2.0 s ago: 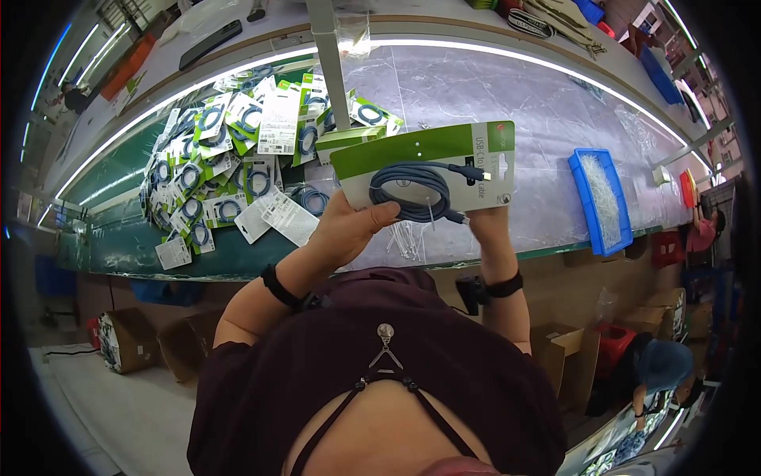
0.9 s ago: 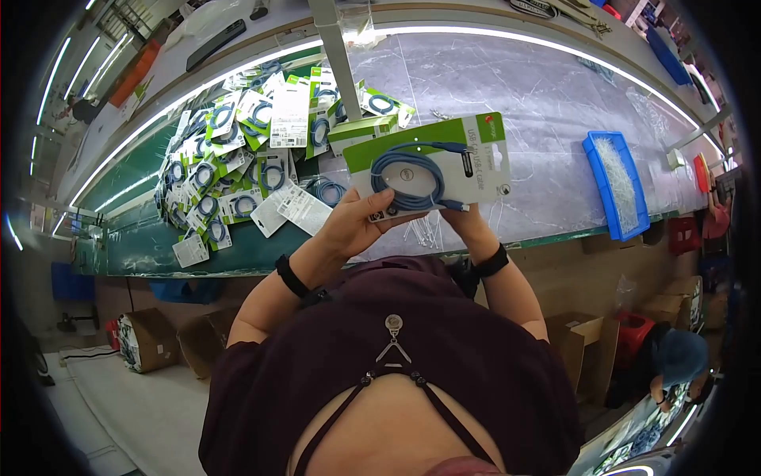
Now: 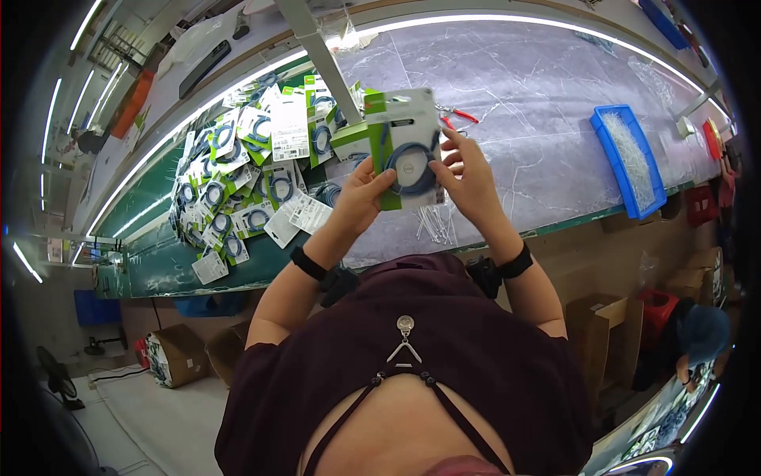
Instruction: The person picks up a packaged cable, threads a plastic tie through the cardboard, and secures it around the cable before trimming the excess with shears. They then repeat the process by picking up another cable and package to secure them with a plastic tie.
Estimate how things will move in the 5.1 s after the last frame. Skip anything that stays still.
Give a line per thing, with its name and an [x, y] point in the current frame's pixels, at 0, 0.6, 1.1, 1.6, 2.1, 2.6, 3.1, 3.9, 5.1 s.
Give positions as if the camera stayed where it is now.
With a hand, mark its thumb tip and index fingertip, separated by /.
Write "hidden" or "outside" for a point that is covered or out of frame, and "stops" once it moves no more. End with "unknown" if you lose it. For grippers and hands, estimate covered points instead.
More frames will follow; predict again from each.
green and white cardboard card: [404, 149] [397, 163] [389, 170] [392, 170] [399, 174] [400, 168] [394, 169] [395, 173] [410, 175]
coiled blue cable: [411, 169] [422, 175] [420, 183] [423, 167] [422, 178] [419, 169] [414, 172] [419, 178] [430, 166]
left hand: [396, 177]/[402, 156] [409, 181]/[410, 163] [407, 186]/[402, 167] [385, 176]/[393, 161] [391, 182]/[392, 165] [389, 172]/[391, 157] [384, 173]/[385, 158] [390, 176]/[388, 161] [422, 191]/[431, 172]
right hand: [432, 169]/[436, 149] [437, 166]/[434, 147] [438, 173]/[440, 159] [418, 192]/[417, 177] [413, 203]/[411, 189] [422, 201]/[418, 185] [439, 172]/[444, 154] [435, 172]/[445, 163] [456, 152]/[448, 149]

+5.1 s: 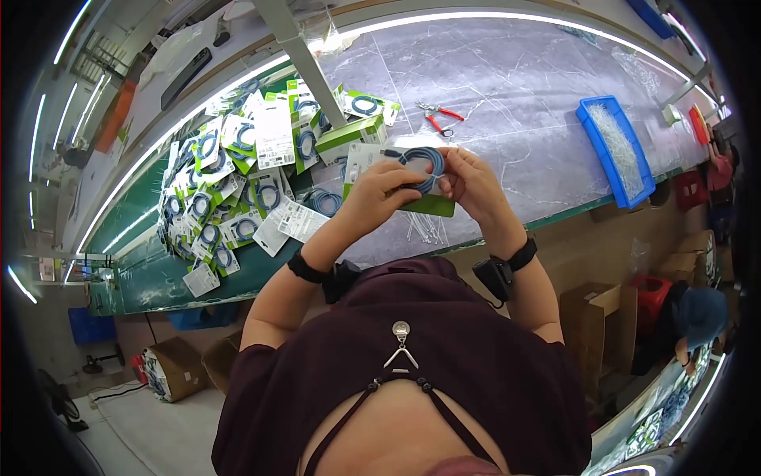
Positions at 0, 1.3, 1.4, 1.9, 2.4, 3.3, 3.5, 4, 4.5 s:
green and white cardboard card: [400, 178] [421, 199] [422, 200] [435, 200] [435, 195] [448, 229] [436, 210] [439, 260] [437, 294]
coiled blue cable: [420, 169] [422, 159] [421, 158] [423, 163] [421, 155] [441, 196] [439, 172] [435, 219] [446, 263]
left hand: [412, 194]/[421, 175] [398, 152]/[409, 152] [396, 150]/[409, 151] [400, 151]/[413, 154] [394, 143]/[407, 150] [419, 218]/[430, 205] [417, 202]/[423, 193] [421, 248]/[425, 237] [416, 282]/[422, 277]
right hand: [445, 153]/[437, 151] [441, 145]/[444, 134] [443, 144]/[444, 136] [447, 146]/[453, 143] [454, 141]/[451, 131] [458, 183]/[462, 178] [459, 189]/[455, 175] [458, 228]/[449, 209] [452, 280]/[444, 263]

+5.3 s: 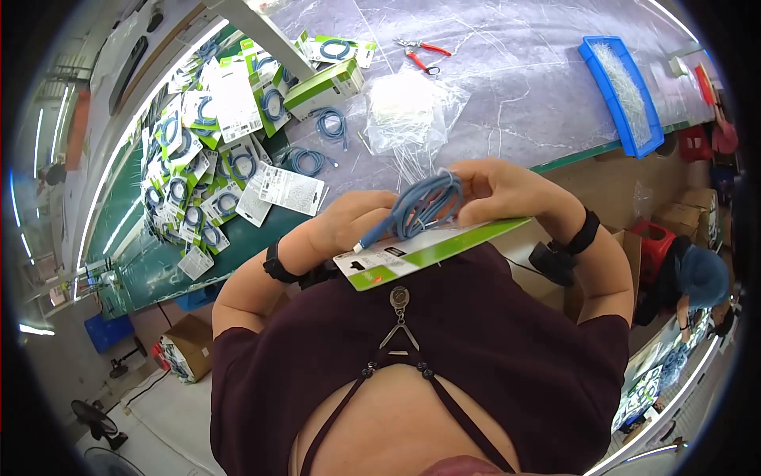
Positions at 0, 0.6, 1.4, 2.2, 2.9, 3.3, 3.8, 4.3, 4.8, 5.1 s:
green and white cardboard card: [428, 250] [422, 242] [402, 300] [401, 102] [406, 91] [402, 107] [387, 106] [390, 107] [304, 132] [315, 142]
coiled blue cable: [426, 205] [409, 200] [415, 269] [426, 121] [435, 86] [434, 106] [420, 97] [417, 98] [311, 120] [324, 135]
left hand: [394, 238]/[408, 218] [387, 201]/[407, 180] [384, 292]/[427, 210] [315, 147]/[339, 123] [387, 125]/[390, 98] [389, 141]/[382, 103] [380, 134]/[376, 105] [385, 125]/[377, 100] [292, 154]/[290, 142] [301, 163]/[302, 152]
right hand: [459, 211]/[440, 198] [438, 197]/[429, 184] [443, 288]/[436, 266] [455, 166]/[457, 152] [444, 138]/[433, 104] [429, 145]/[436, 66] [431, 143]/[429, 93] [420, 129]/[414, 112] [435, 174]/[440, 170] [440, 174]/[447, 173]

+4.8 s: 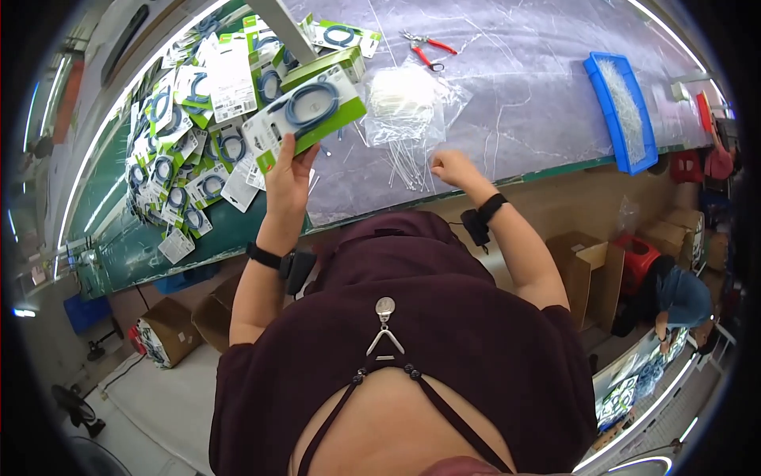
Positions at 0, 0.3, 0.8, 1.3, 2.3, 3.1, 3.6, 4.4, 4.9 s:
green and white cardboard card: [303, 117] [312, 128] [340, 116] [350, 70] hidden hidden hidden outside outside
coiled blue cable: [312, 105] [322, 122] [351, 111] [357, 65] hidden hidden hidden hidden outside
white plastic zip tie: hidden hidden hidden hidden [640, 141] outside outside outside [455, 13]
left hand: [288, 139]/[287, 126] [296, 149]/[297, 137] [322, 128]/[325, 118] [317, 88]/[328, 85] outside outside outside outside outside
right hand: [430, 171]/[436, 167] [435, 171]/[441, 172] [419, 160]/[428, 163] [436, 153]/[438, 153] [642, 166]/[660, 167] unknown

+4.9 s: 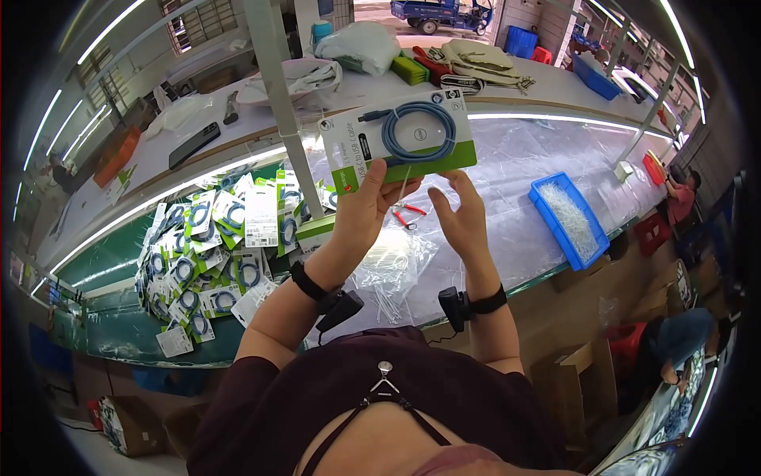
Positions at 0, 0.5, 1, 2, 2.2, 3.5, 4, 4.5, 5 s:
green and white cardboard card: [398, 140] [389, 163] [381, 161] [406, 223] [401, 222] [403, 231] [375, 168] [374, 177] [370, 190]
coiled blue cable: [419, 132] [414, 160] [409, 159] hidden hidden hidden [402, 168] [398, 173] [394, 182]
white plastic zip tie: [403, 186] [402, 201] [397, 196] hidden hidden hidden [395, 197] [389, 196] [389, 209]
left hand: [380, 161]/[398, 154] [377, 191]/[378, 172] [367, 188]/[371, 169] [382, 231]/[379, 204] [376, 227]/[374, 200] [374, 229]/[379, 208] [359, 195]/[354, 170] [357, 206]/[354, 188] [354, 215]/[351, 204]
right hand: [433, 189]/[443, 167] [403, 196]/[401, 181] [407, 218]/[399, 211] [400, 219]/[398, 203] [396, 224]/[393, 207] [396, 234]/[393, 219] [413, 202]/[422, 189] [403, 208]/[404, 201] [401, 217]/[403, 211]

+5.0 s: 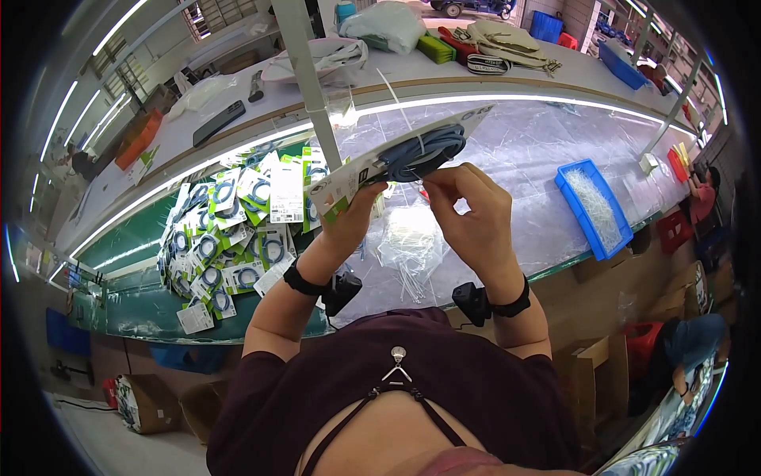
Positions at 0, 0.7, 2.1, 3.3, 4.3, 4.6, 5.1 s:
green and white cardboard card: [398, 161] [409, 186] [399, 161] [409, 182] [397, 183] [397, 176] [404, 187]
coiled blue cable: [423, 154] [436, 179] [417, 160] [423, 184] [421, 196] [417, 194] [416, 202]
white plastic zip tie: [419, 177] hidden [412, 183] [414, 202] hidden hidden [399, 206]
left hand: [382, 186]/[379, 175] [390, 202]/[383, 180] [383, 178]/[392, 170] [409, 200]/[411, 191] [403, 205]/[405, 193] [397, 192]/[398, 181] [407, 213]/[410, 204]
right hand: [431, 186]/[433, 180] [419, 194]/[422, 180] [437, 185]/[443, 157] [453, 189]/[455, 167] [435, 185]/[437, 167] [432, 188]/[435, 171] [421, 192]/[429, 190]

